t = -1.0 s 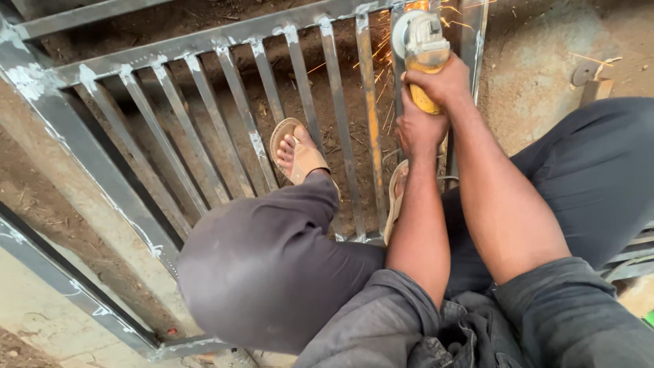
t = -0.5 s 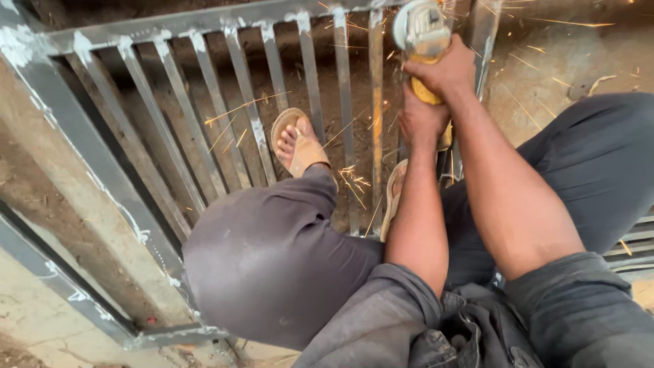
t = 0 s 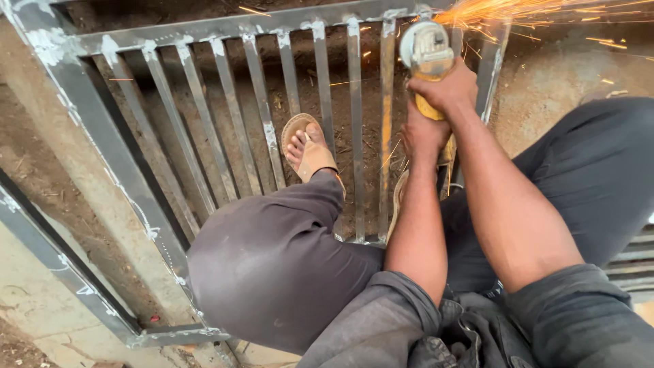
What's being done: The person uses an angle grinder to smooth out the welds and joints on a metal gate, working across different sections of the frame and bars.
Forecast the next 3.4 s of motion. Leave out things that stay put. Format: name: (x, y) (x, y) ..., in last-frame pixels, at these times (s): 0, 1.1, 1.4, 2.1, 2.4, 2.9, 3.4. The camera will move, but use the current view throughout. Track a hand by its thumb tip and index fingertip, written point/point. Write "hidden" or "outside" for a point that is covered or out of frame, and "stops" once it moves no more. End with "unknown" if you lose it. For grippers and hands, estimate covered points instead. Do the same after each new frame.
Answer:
left hand: (457, 108)/(410, 81) (460, 117)/(420, 95) (461, 108)/(420, 89) (455, 106)/(422, 87) (463, 112)/(439, 87) (455, 115)/(433, 95) (449, 115)/(434, 94)
right hand: (412, 83)/(445, 64) (423, 74)/(450, 60) (416, 74)/(444, 59) (410, 77)/(444, 61) (421, 78)/(457, 65) (421, 77)/(459, 66) (406, 81)/(445, 64)

